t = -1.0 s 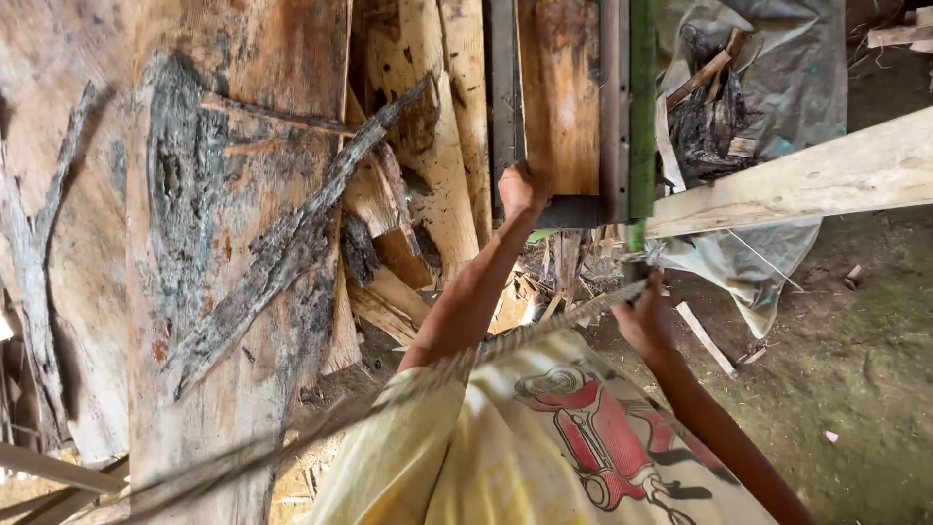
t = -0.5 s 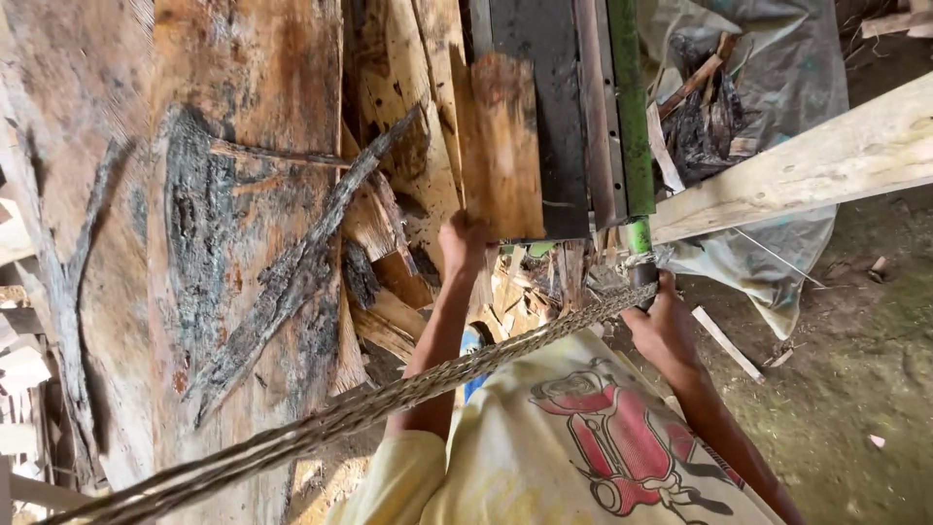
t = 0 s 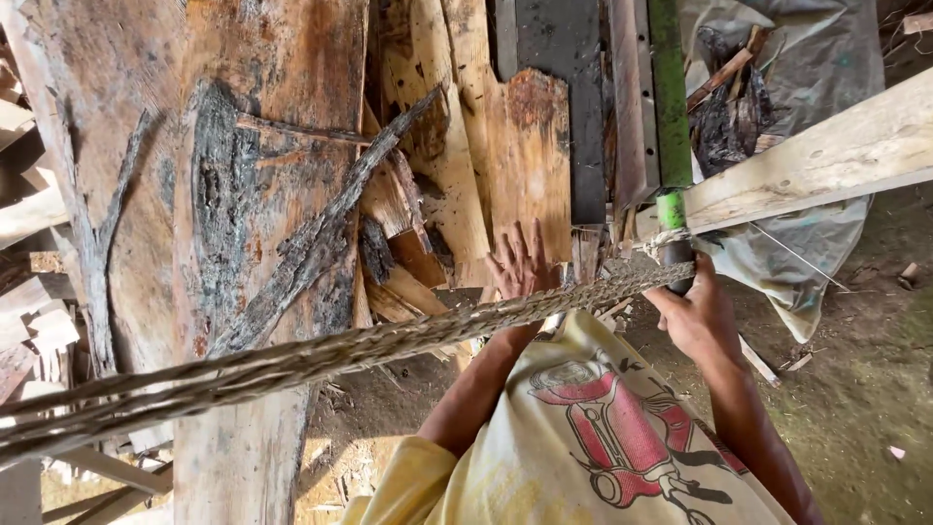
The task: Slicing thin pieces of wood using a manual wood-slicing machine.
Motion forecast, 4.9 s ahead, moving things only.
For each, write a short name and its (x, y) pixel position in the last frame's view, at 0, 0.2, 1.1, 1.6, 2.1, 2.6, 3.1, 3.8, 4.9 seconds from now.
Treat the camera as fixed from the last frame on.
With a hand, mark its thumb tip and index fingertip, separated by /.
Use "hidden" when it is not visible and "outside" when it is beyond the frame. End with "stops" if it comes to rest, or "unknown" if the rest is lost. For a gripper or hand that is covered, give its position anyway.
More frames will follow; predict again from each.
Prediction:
short reddish-brown wood piece: (528, 165) (530, 165) (566, 124) (575, 120) (578, 107) (581, 114) (523, 145) (398, 263) (521, 143)
green slicer lever with blade and black handle: (663, 109) (666, 119) (672, 118) (664, 120) (661, 116) (661, 128) (641, 113) (649, 75) (642, 103)
left hand: (560, 262)/(523, 221) (582, 245)/(537, 205) (544, 190)/(539, 162) (553, 180)/(542, 162) (559, 180)/(549, 151) (556, 179)/(547, 154) (512, 205)/(505, 191) (360, 320)/(362, 304) (460, 133)/(451, 111)
right hand: (651, 292)/(680, 259) (649, 294)/(679, 263) (652, 305)/(680, 264) (652, 311)/(674, 270) (655, 308)/(678, 266) (654, 312)/(676, 269) (627, 301)/(649, 272) (642, 280)/(660, 251) (632, 283)/(659, 255)

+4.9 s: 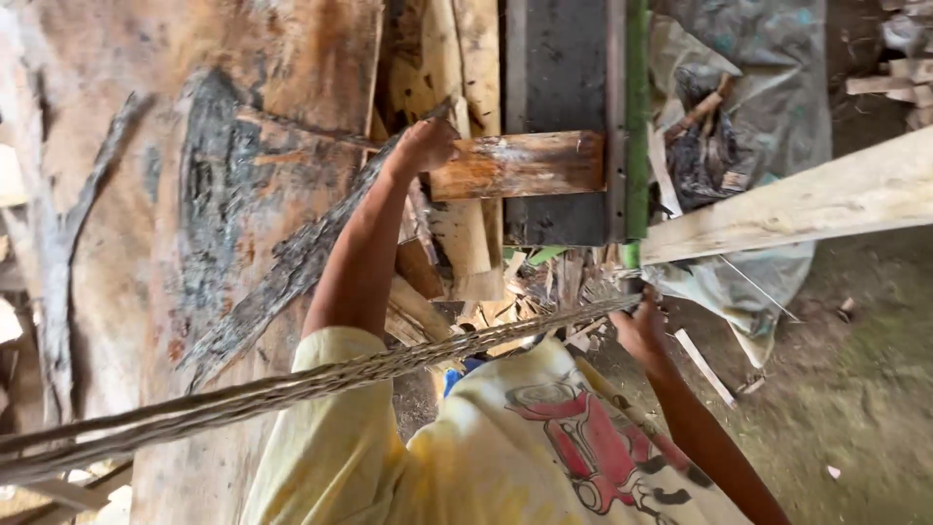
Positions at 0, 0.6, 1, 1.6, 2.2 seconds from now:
short reddish-brown wood piece: (516, 165) outside hidden hidden hidden
green slicer lever with blade and black handle: (633, 134) (690, 151) (648, 141) (644, 153) (656, 156)
large wood slab with dark bark patches: (262, 233) (262, 233) (255, 258) (331, 286) (333, 277)
left hand: (456, 151)/(448, 129) outside (168, 393)/(127, 410) (255, 428)/(251, 417) (287, 461)/(288, 450)
right hand: (618, 307)/(643, 280) (667, 293)/(689, 282) (668, 285)/(683, 271) (664, 310)/(694, 297) (401, 307)/(347, 301)

